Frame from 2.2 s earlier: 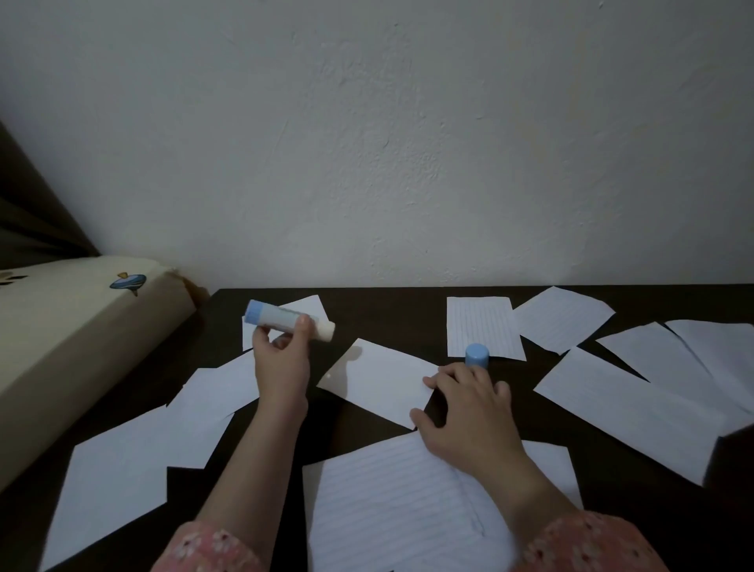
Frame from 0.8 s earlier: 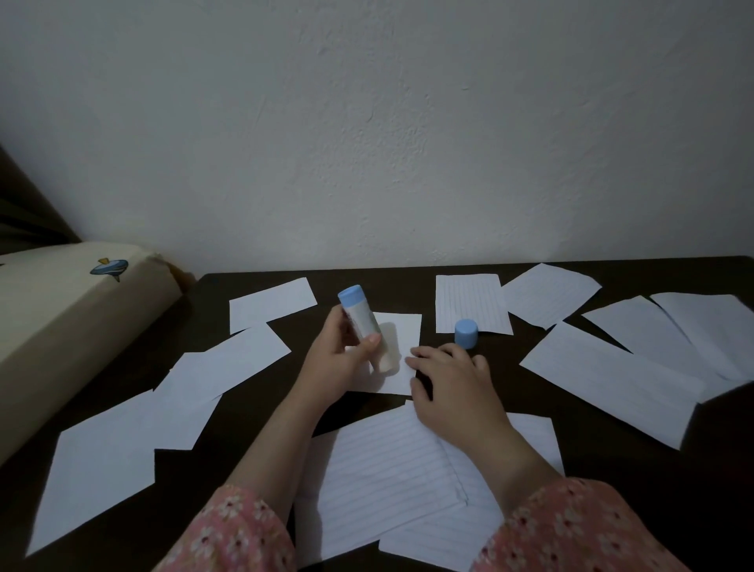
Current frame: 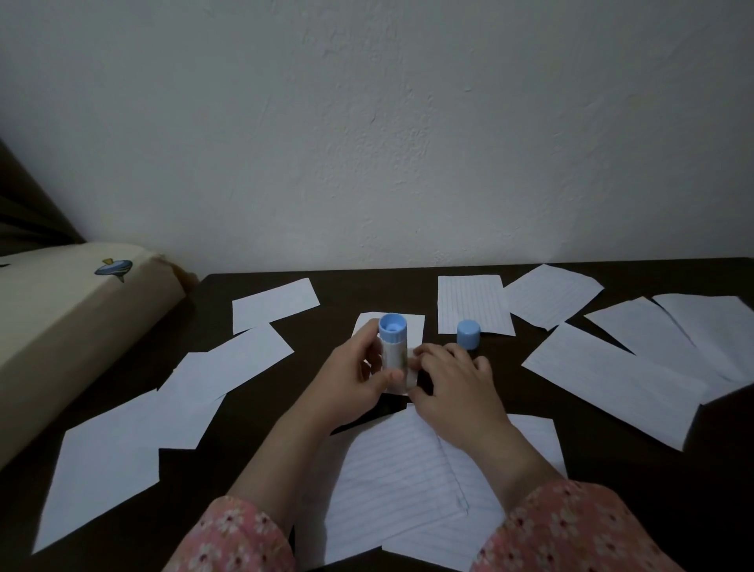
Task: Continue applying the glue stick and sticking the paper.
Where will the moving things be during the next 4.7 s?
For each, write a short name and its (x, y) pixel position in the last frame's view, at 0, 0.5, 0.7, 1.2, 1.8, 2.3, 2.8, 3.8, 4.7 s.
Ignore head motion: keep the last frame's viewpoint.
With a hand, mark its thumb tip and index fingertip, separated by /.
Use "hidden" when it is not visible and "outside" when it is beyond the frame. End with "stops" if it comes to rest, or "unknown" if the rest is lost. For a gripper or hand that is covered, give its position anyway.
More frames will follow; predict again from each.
white and blue glue stick: (395, 351) (342, 346) (338, 344) (281, 325) (333, 312) (335, 317) (368, 331) (407, 341) (339, 328)
small white paper piece: (389, 353) (387, 353) (387, 353) (380, 351) (368, 365) (376, 363) (386, 365) (403, 347) (397, 345)
left hand: (403, 368)/(403, 330) (354, 362)/(347, 319) (348, 361)/(337, 315) (290, 315)/(278, 311) (344, 308)/(324, 289) (346, 312)/(322, 294) (379, 329)/(360, 306) (414, 357)/(411, 319) (354, 339)/(323, 292)
right hand: (407, 377)/(404, 352) (409, 378)/(404, 351) (409, 378)/(404, 351) (405, 377)/(402, 350) (380, 376)/(388, 342) (389, 363)/(418, 359) (405, 355)/(417, 340) (424, 367)/(423, 343) (426, 366)/(425, 340)

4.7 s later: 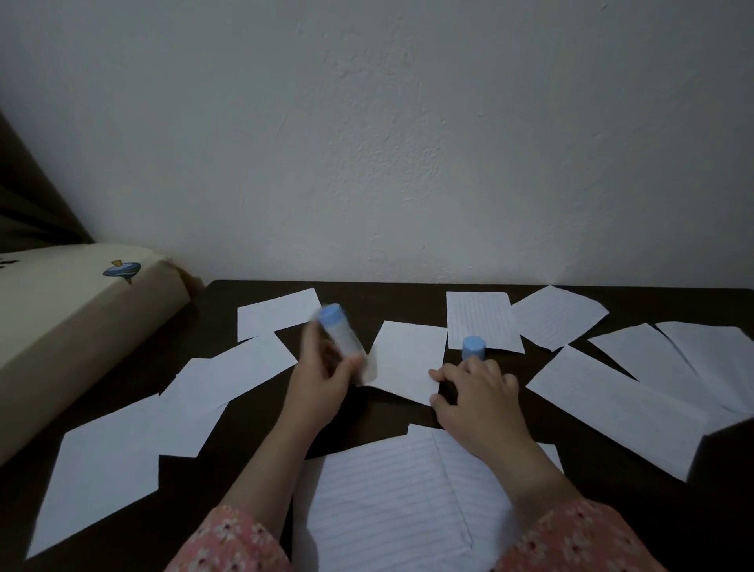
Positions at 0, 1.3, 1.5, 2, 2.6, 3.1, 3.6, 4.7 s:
white and blue glue stick: (345, 341) (323, 330) stops
small white paper piece: (404, 361) (395, 375) (405, 378) (415, 377) (419, 382) (419, 402) (419, 402) hidden
lined rectangular paper piece: (619, 407) (619, 407) (619, 407) (613, 405) (611, 396) (495, 366) (419, 359) (409, 386)
left hand: (360, 353)/(332, 305) (322, 314)/(294, 311) (382, 350)/(385, 337) (405, 381)/(400, 363) (409, 386)/(397, 362) (414, 347)/(417, 353) (364, 340)/(371, 334) (373, 374)/(362, 355)
right hand: (430, 383)/(429, 357) (423, 389)/(428, 353) (434, 386)/(431, 355) (551, 379)/(579, 361) (552, 366)/(558, 349) (444, 358)/(445, 334) (454, 343)/(482, 318) (457, 371)/(471, 356)

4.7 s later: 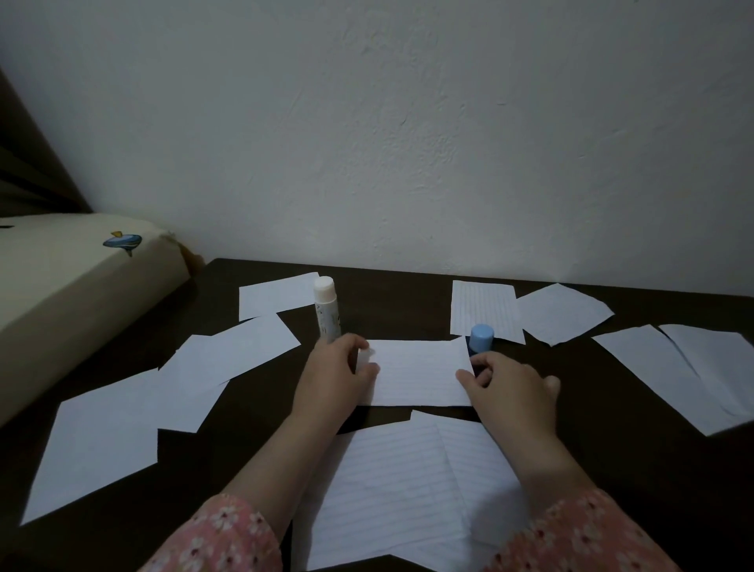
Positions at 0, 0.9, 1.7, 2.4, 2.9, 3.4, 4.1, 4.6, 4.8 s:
lined rectangular paper piece: (415, 373) (412, 370) (414, 372) (423, 373) (415, 355) (379, 401) (384, 418) (401, 449) (401, 449)
left hand: (377, 359)/(367, 340) (413, 367)/(385, 333) (388, 377)/(383, 342) (409, 371)/(388, 341) (390, 344)/(384, 325) (360, 381)/(348, 363) (363, 399)/(357, 376) (253, 342)/(235, 330) (261, 347)/(223, 342)
right hand: (462, 361)/(476, 347) (420, 365)/(437, 331) (433, 385)/(449, 346) (429, 419)/(445, 355) (431, 422)/(440, 378) (441, 404)/(442, 367) (432, 417)/(424, 380) (321, 330)/(345, 288) (312, 327)/(339, 292)

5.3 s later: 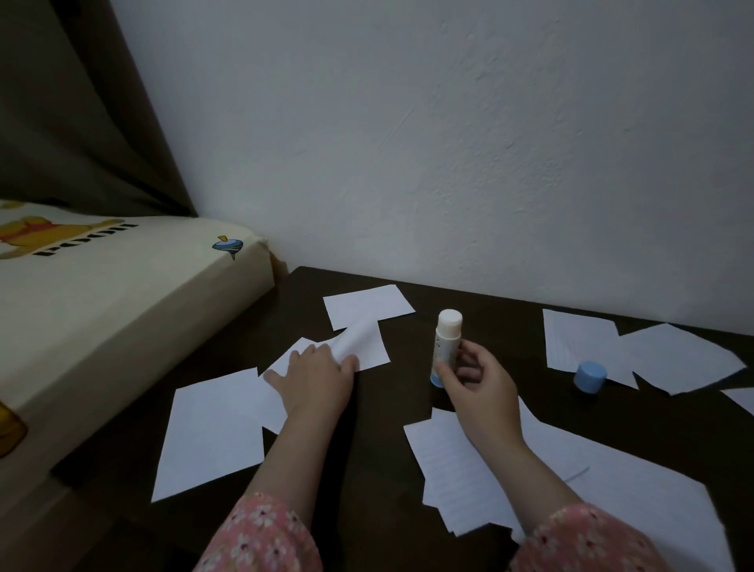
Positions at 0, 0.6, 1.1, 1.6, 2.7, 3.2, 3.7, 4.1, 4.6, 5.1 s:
white and blue glue stick: (445, 347) (550, 359) (550, 353) (478, 342) (518, 372) (482, 362) (467, 361) (438, 353) (424, 349) (392, 332)
small white paper piece: (353, 349) (455, 367) (464, 372) (476, 378) (466, 374) (475, 378) stops
left hand: (347, 351)/(331, 356) (461, 371)/(434, 355) (507, 360)/(489, 344) (481, 331)/(471, 335) (525, 376)/(529, 345) (495, 367)/(488, 322) (478, 364)/(467, 321) (451, 356)/(440, 315) (439, 348)/(425, 313) (396, 320)/(373, 313)
right hand: (438, 364)/(455, 337) (537, 372)/(560, 348) (539, 362)/(556, 342) (528, 396)/(517, 380) (525, 406)/(532, 413) (527, 404)/(532, 415) (525, 403)/(516, 384) (525, 403)/(516, 384) (525, 403)/(515, 388) (521, 404)/(517, 400)

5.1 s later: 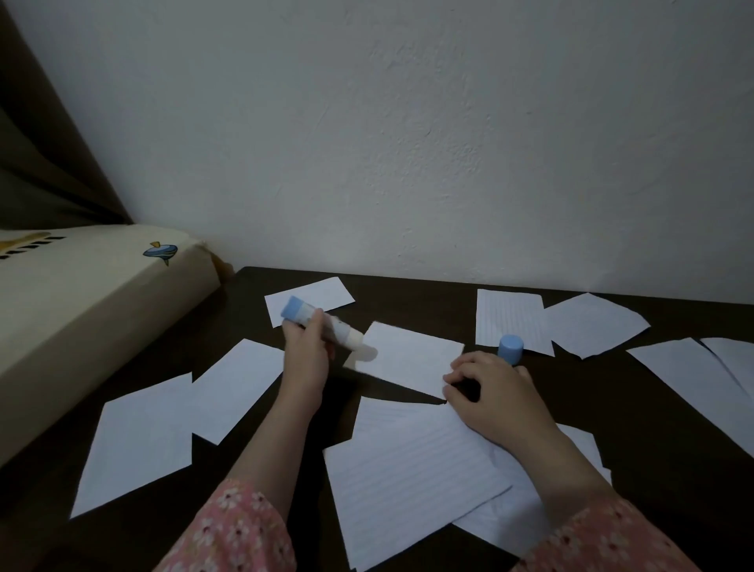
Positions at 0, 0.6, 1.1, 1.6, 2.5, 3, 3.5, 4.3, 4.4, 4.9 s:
white and blue glue stick: (323, 324) (426, 314) (430, 314) (434, 317) (375, 309) (346, 307) (341, 306) (424, 338) (431, 340) (438, 348)
small white paper piece: (405, 359) (395, 368) (396, 368) (396, 368) (403, 370) (399, 368) (413, 357) (434, 354) stops
left hand: (322, 312)/(303, 307) (434, 328)/(418, 287) (435, 326)/(422, 285) (436, 331)/(426, 289) (377, 321)/(368, 280) (356, 313)/(331, 287) (352, 307)/(320, 290) (430, 351)/(419, 309) (434, 354)/(426, 308) (439, 364)/(440, 317)
right hand: (444, 381)/(442, 377) (438, 383)/(436, 352) (435, 383)/(437, 354) (433, 385)/(438, 355) (435, 383)/(438, 356) (435, 383)/(438, 355) (447, 370)/(451, 364) (451, 371)/(450, 355) stops

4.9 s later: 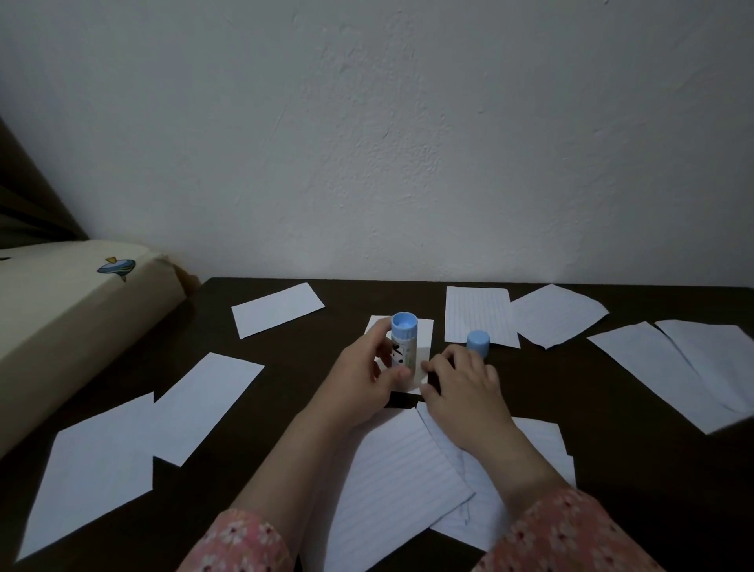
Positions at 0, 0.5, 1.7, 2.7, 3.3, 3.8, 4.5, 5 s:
white and blue glue stick: (404, 349) (379, 347) (340, 312) (410, 312) (398, 306) (373, 302) (305, 303) (319, 332)
small white paper piece: (398, 355) (399, 354) (393, 362) (391, 377) (384, 374) (382, 373) (382, 371) (392, 368)
left hand: (406, 365)/(405, 317) (382, 364)/(379, 314) (351, 317)/(321, 286) (415, 322)/(410, 291) (400, 319)/(398, 288) (375, 316)/(370, 287) (320, 309)/(298, 296) (329, 333)/(311, 322)
right hand: (422, 376)/(420, 356) (422, 376)/(421, 356) (407, 377)/(412, 344) (394, 390)/(412, 339) (395, 389)/(413, 339) (395, 389)/(413, 340) (395, 389)/(414, 341) (393, 387)/(424, 347)

